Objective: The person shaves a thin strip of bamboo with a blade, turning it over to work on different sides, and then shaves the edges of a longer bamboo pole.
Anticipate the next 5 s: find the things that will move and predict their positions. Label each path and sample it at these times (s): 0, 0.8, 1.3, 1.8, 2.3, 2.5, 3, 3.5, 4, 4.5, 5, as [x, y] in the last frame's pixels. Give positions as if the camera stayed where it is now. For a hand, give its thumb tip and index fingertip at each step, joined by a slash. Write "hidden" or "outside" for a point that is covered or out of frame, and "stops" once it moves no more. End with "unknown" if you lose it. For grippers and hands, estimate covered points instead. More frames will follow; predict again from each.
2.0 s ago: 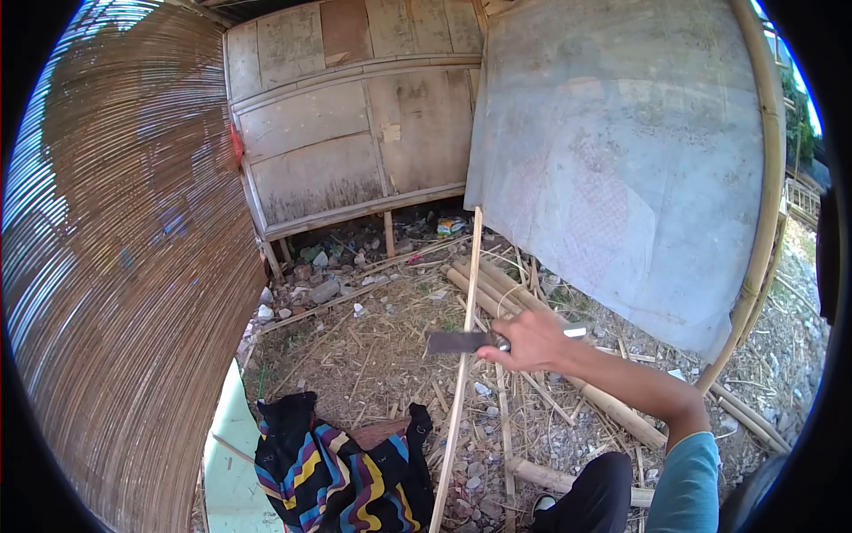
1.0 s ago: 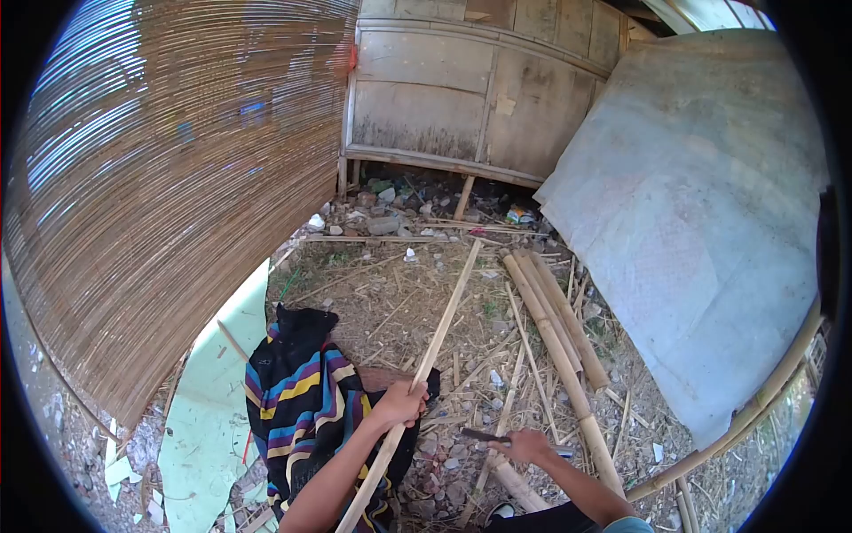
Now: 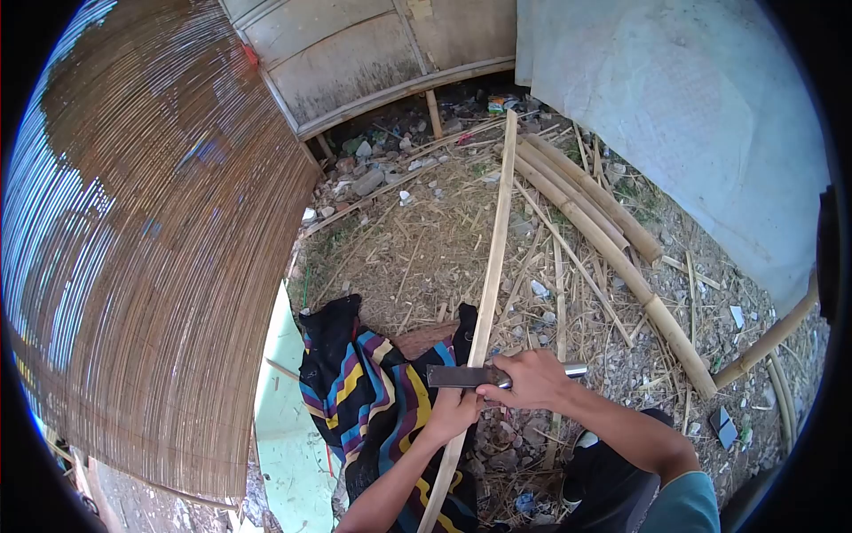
long pale bamboo strip: [483, 326] [480, 334] [482, 335] [493, 333] [516, 332] [510, 326] [510, 319] [507, 322] [519, 326] [510, 339] [519, 347]
knife with shiny metal handle: [501, 376] [507, 347] [511, 338] [512, 360] [548, 329] [537, 337] [540, 327] [532, 345] [544, 341] [537, 362] [542, 351]
left hand: [474, 383]/[485, 380] [480, 386]/[486, 385] [481, 388]/[484, 390] [487, 403]/[490, 401] [494, 415]/[496, 413] [490, 414]/[492, 411] [488, 419]/[488, 417] [488, 414]/[488, 413] [490, 421]/[488, 420] [485, 426]/[484, 423] [488, 432]/[488, 427]
right hand: [480, 390]/[502, 365] [481, 369]/[510, 337] [481, 352]/[512, 332] [493, 358]/[522, 339] [523, 337]/[548, 322] [515, 347]/[541, 328] [519, 327]/[547, 319] [513, 340]/[538, 332] [523, 346]/[543, 329] [518, 361]/[543, 341] [524, 352]/[545, 336]

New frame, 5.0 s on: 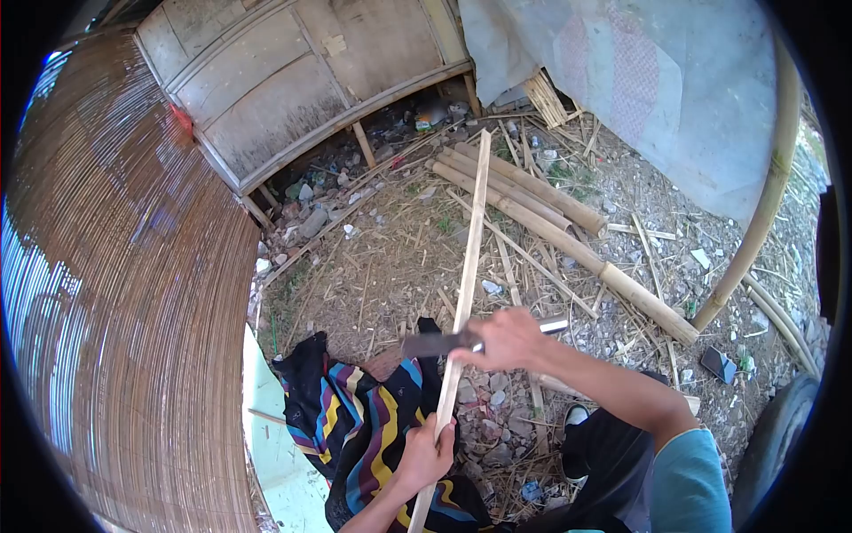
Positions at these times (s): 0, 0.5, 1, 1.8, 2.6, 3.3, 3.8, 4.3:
knife with shiny metal handle: [479, 338] [479, 354] [499, 312] [516, 269] [497, 334] [504, 281] [520, 273] [521, 276]
right hand: [457, 342]/[482, 324] [459, 365]/[483, 339] [480, 306]/[506, 300] [493, 278]/[514, 275] [479, 334]/[496, 324] [483, 301]/[509, 299] [493, 291]/[518, 287] [492, 280]/[518, 285]

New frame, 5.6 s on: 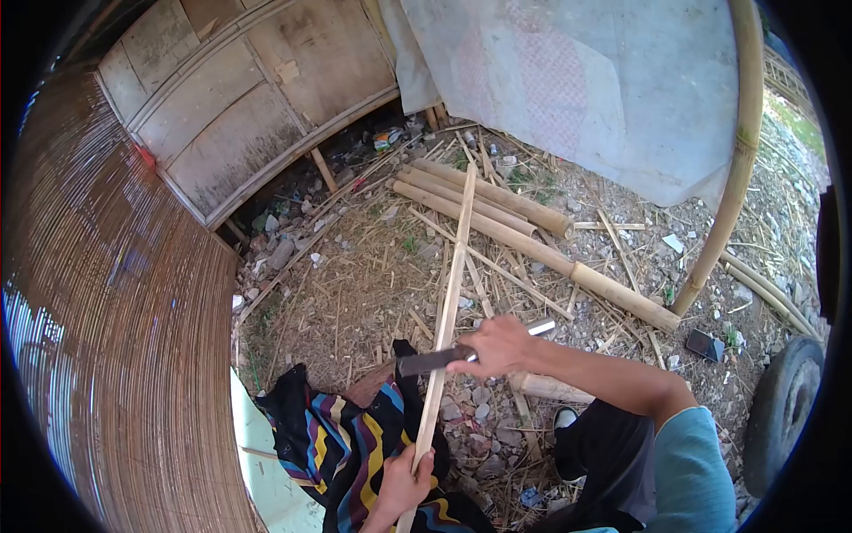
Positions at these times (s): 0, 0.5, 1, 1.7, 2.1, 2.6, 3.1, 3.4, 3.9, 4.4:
long pale bamboo strip: [442, 349] [432, 358] [343, 377] [460, 331] [466, 314] [390, 222] [408, 257] [461, 356] [402, 239] [392, 257]
knife with shiny metal handle: [473, 350] [546, 251] [484, 288] [489, 296] [511, 281] [503, 277] [501, 279] [507, 289] [480, 305] [453, 341]
left hand: [432, 456]/[431, 456] [425, 442]/[425, 441] [362, 409]/[360, 415] [443, 467]/[431, 455] [455, 431]/[461, 450] [413, 393]/[426, 402] [431, 378]/[440, 392] [458, 404]/[462, 417] [424, 373]/[441, 392] [426, 392]/[427, 403]
right hand: [453, 351]/[479, 332] [536, 243]/[558, 258] [455, 281]/[480, 293] [456, 289]/[472, 299] [492, 256]/[497, 269] [490, 266]/[483, 261] [505, 244]/[488, 268] [513, 258]/[502, 276] [465, 310]/[477, 298] [443, 365]/[457, 329]

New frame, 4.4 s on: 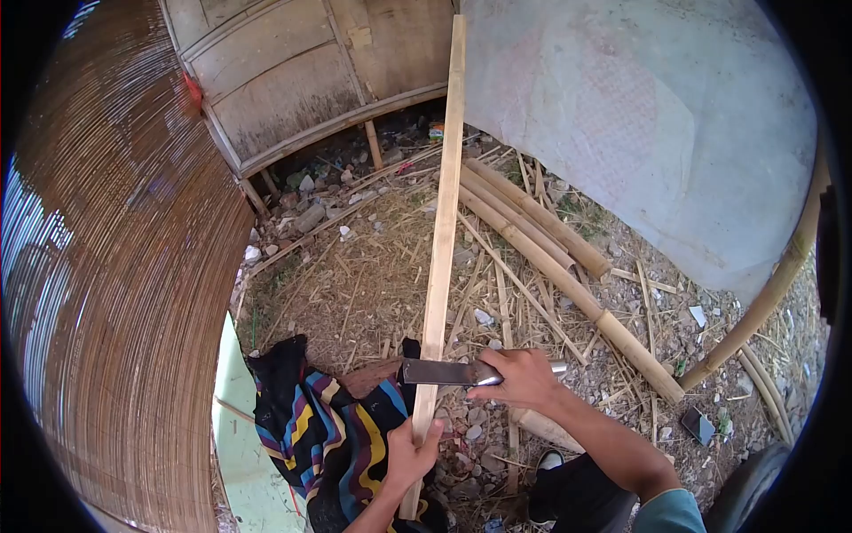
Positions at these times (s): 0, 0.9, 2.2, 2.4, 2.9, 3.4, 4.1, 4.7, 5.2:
long pale bamboo strip: [441, 266] [497, 244] [410, 201] [413, 189] [418, 304] [427, 251] [522, 300] [491, 324] [433, 347]
knife with shiny metal handle: [483, 373] [499, 368] [452, 376] [450, 379] [465, 383] [473, 384] [544, 351] [530, 343] [458, 402]
left hand: [439, 417]/[435, 425] [460, 427]/[450, 439] [402, 417]/[410, 402] [391, 415]/[401, 402] [413, 404]/[427, 424] [413, 423]/[438, 431] [467, 492]/[463, 489] [465, 401]/[478, 406] [420, 417]/[425, 411]
right hand: [466, 396]/[489, 361] [482, 394]/[516, 355] [425, 402]/[476, 359] [420, 405]/[469, 359] [437, 407]/[488, 373] [448, 402]/[478, 366] [520, 341]/[516, 349] [498, 355]/[513, 341] [433, 426]/[469, 390]

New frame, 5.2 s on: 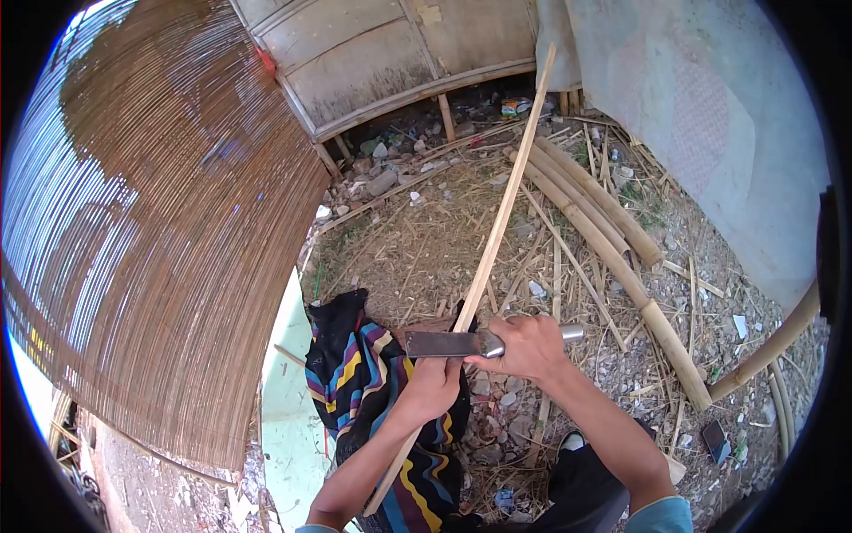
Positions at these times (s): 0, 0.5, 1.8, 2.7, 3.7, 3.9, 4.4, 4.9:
long pale bamboo strip: [477, 290] [464, 301] [482, 336] [498, 303] [503, 287] [502, 299] [499, 288] [496, 297]
knife with shiny metal handle: [490, 342] [554, 267] [611, 244] [533, 304] [534, 318] [547, 281] [514, 335] [550, 268]
left hand: [455, 353]/[461, 349] [438, 378]/[444, 397] [448, 414]/[449, 427] [462, 385]/[460, 400] [463, 382]/[453, 388] [458, 410]/[450, 409] [463, 375]/[462, 383] [475, 366]/[466, 370]
right hand: [464, 359]/[503, 334] [546, 259]/[560, 266] [607, 226]/[609, 239] [515, 303]/[536, 299] [508, 335]/[536, 315] [535, 279]/[554, 283] [496, 345]/[521, 325] [541, 266]/[562, 274]

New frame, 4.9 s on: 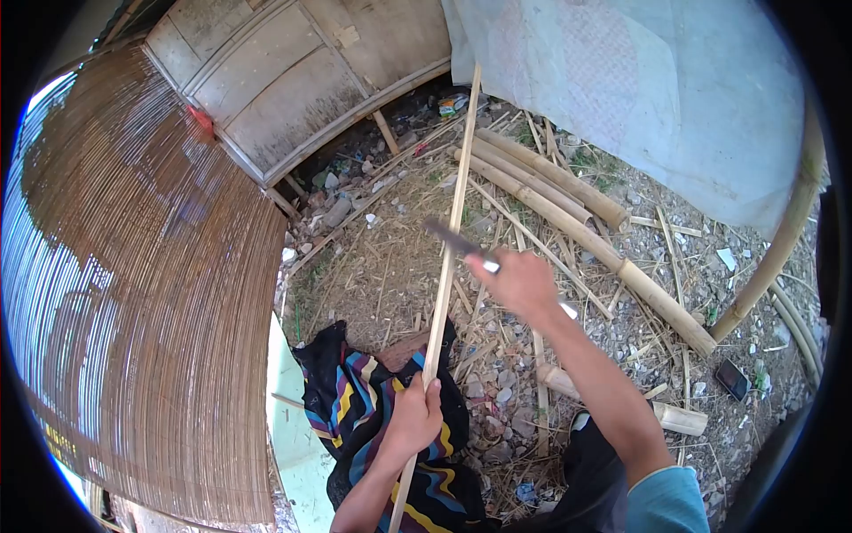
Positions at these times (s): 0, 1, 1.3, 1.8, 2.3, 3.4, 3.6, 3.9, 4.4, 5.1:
long pale bamboo strip: [441, 306] [419, 325] [384, 323] [357, 335] [363, 339] [358, 347] [335, 340] [336, 328] [380, 311] [393, 295]
knife with shiny metal handle: [490, 264] [533, 295] [536, 299] [413, 340] [375, 373] [463, 295] [516, 367] [460, 309] [432, 373] [432, 368]
left hand: [434, 380]/[429, 384] [416, 385]/[419, 391] [394, 368]/[400, 377] [368, 367]/[382, 378] [374, 383]/[382, 380] [374, 394]/[384, 399] [358, 393]/[372, 402] [367, 387]/[376, 407] [406, 388]/[405, 397] [420, 397]/[412, 402]
right hand: [478, 265]/[507, 266] [508, 292]/[543, 299] [514, 297]/[550, 297] [395, 352]/[420, 333] [361, 391]/[388, 361] [441, 304]/[482, 294] [489, 381]/[523, 354] [436, 312]/[470, 308] [417, 389]/[444, 358] [418, 389]/[440, 356]

